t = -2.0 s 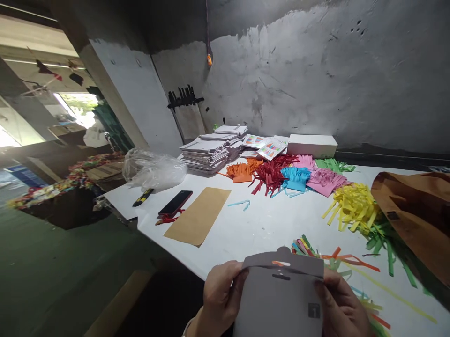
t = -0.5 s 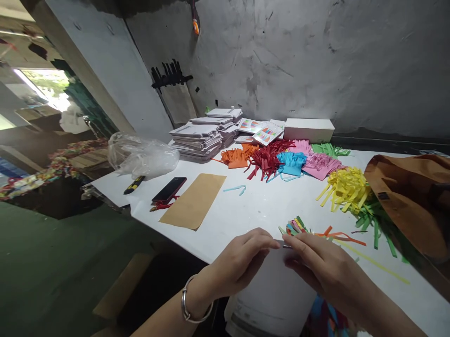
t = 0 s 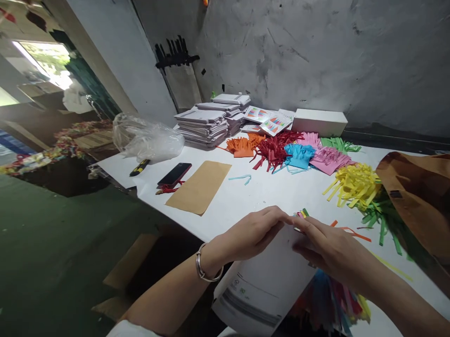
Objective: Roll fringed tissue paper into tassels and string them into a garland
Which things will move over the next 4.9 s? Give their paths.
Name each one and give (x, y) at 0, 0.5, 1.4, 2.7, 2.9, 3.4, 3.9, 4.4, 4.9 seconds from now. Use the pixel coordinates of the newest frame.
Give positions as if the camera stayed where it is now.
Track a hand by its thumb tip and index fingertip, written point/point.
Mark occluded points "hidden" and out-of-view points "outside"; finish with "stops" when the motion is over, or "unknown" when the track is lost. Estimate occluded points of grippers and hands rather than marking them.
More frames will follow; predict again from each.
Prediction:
white printed tassel bunting box: (266, 283) (257, 287) (246, 295) (243, 297) (242, 298) (244, 298) stops
left hand: (282, 225)/(295, 227) (290, 222)/(298, 228) (289, 224)/(298, 230) (288, 232)/(300, 238) (291, 232)/(300, 240) (292, 233)/(302, 239) (292, 232)/(301, 238) (292, 233)/(302, 240) (289, 235)/(303, 241)
right hand: (301, 240)/(288, 223) (298, 241)/(292, 229) (297, 241)/(291, 230) (298, 248)/(293, 241) (300, 253)/(290, 232) (302, 251)/(294, 242) (303, 246)/(293, 230) (303, 248)/(300, 245) (302, 249)/(299, 245)

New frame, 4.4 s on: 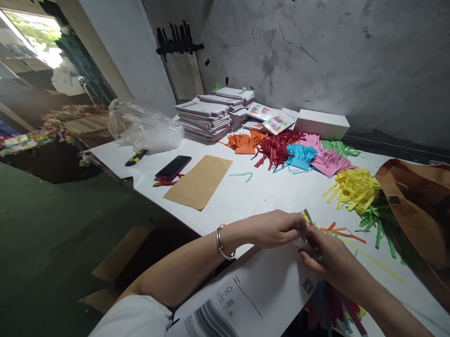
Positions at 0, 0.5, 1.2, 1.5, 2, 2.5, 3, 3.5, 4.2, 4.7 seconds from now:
white printed tassel bunting box: (246, 296) (247, 295) (248, 296) (252, 295) (262, 292) (253, 289) (224, 283) (161, 280) (163, 293) (151, 297)
tan sheet of clear stickers: (199, 182) (199, 182) (199, 182) (199, 182) (199, 182) (199, 182) (199, 182) (199, 182) (217, 229) (222, 230)
left hand: (297, 234)/(306, 240) (293, 235)/(307, 242) (294, 237)/(308, 242) (296, 240)/(308, 245) (302, 242)/(313, 238) (286, 230)/(287, 237) (246, 223)/(251, 227) (167, 232)/(162, 256) (190, 250)/(200, 255) (198, 255)/(207, 259)
right hand: (305, 249)/(302, 246) (304, 249)/(302, 245) (305, 253)/(300, 247) (301, 260)/(299, 255) (303, 265)/(318, 280) (311, 281)/(307, 290) (278, 286)/(270, 292) (212, 247)/(204, 233) (216, 244)/(214, 233) (230, 262)/(225, 257)

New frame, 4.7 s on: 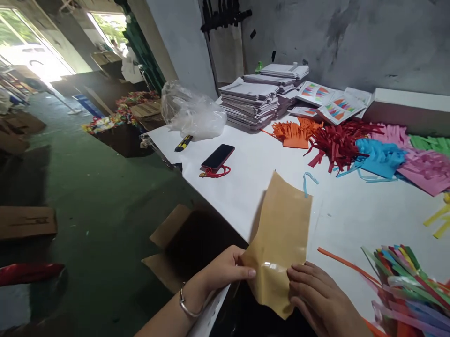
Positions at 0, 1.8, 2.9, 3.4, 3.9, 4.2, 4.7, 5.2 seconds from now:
white printed tassel bunting box: (210, 316) (229, 322) (224, 318) outside outside outside outside outside
tan sheet of clear stickers: (280, 243) (281, 252) (272, 232) (270, 227) stops
left hand: (259, 277)/(263, 276) (256, 271)/(268, 266) (246, 237)/(248, 235) (278, 336)/(263, 315) (369, 313)/(342, 305) outside outside outside
right hand: (296, 293)/(286, 282) (288, 272)/(280, 265) (308, 312)/(313, 270) (318, 319)/(332, 252) outside outside outside (448, 335)/(446, 295)

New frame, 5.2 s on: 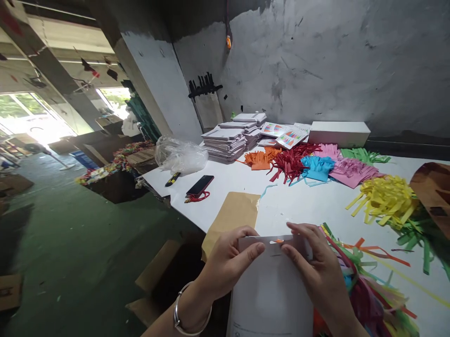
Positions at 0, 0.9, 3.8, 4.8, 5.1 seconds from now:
white printed tassel bunting box: (271, 296) (259, 210) outside (360, 275) (364, 283)
left hand: (265, 243)/(261, 253) (198, 182)/(200, 185) (304, 327)/(310, 291) (314, 248)/(311, 246) (351, 257)/(333, 235)
right hand: (285, 244)/(286, 226) (299, 249)/(288, 225) unknown

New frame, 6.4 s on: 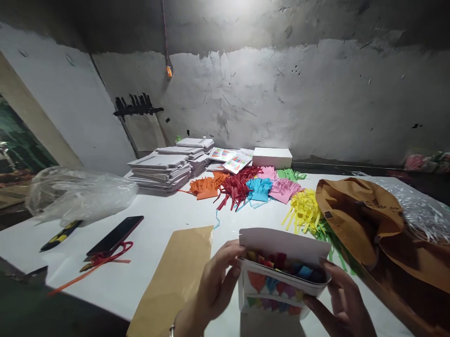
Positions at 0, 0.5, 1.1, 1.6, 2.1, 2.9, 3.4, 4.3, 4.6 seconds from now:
white printed tassel bunting box: (278, 286) (280, 290) (278, 301) (278, 297) (274, 292) (273, 294) (272, 302) (272, 299) (292, 308)
left hand: (235, 268)/(242, 251) (248, 253)/(246, 236) (255, 268)/(269, 272) (267, 262)/(278, 257) (270, 279)/(274, 261) (264, 262)/(274, 256) (272, 266)/(255, 227) (264, 265)/(244, 230) (298, 283)/(310, 286)
right hand: (311, 294)/(322, 267) (323, 268)/(328, 258) (313, 272)/(310, 267) (295, 261)/(292, 255) (308, 268)/(293, 258) (302, 264)/(285, 253) (291, 266)/(266, 258) (306, 277)/(282, 261) (313, 273)/(296, 267)

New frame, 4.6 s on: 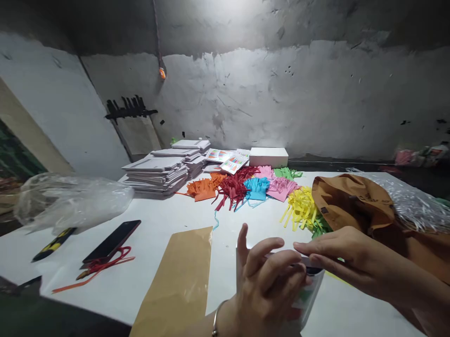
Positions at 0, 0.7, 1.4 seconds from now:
white printed tassel bunting box: (292, 298) (288, 290) (276, 292)
left hand: (297, 274)/(308, 276) (291, 256)/(300, 256) (258, 240)/(256, 245)
right hand: (310, 264)/(294, 260) (310, 274)/(292, 254) (247, 318)/(247, 266)

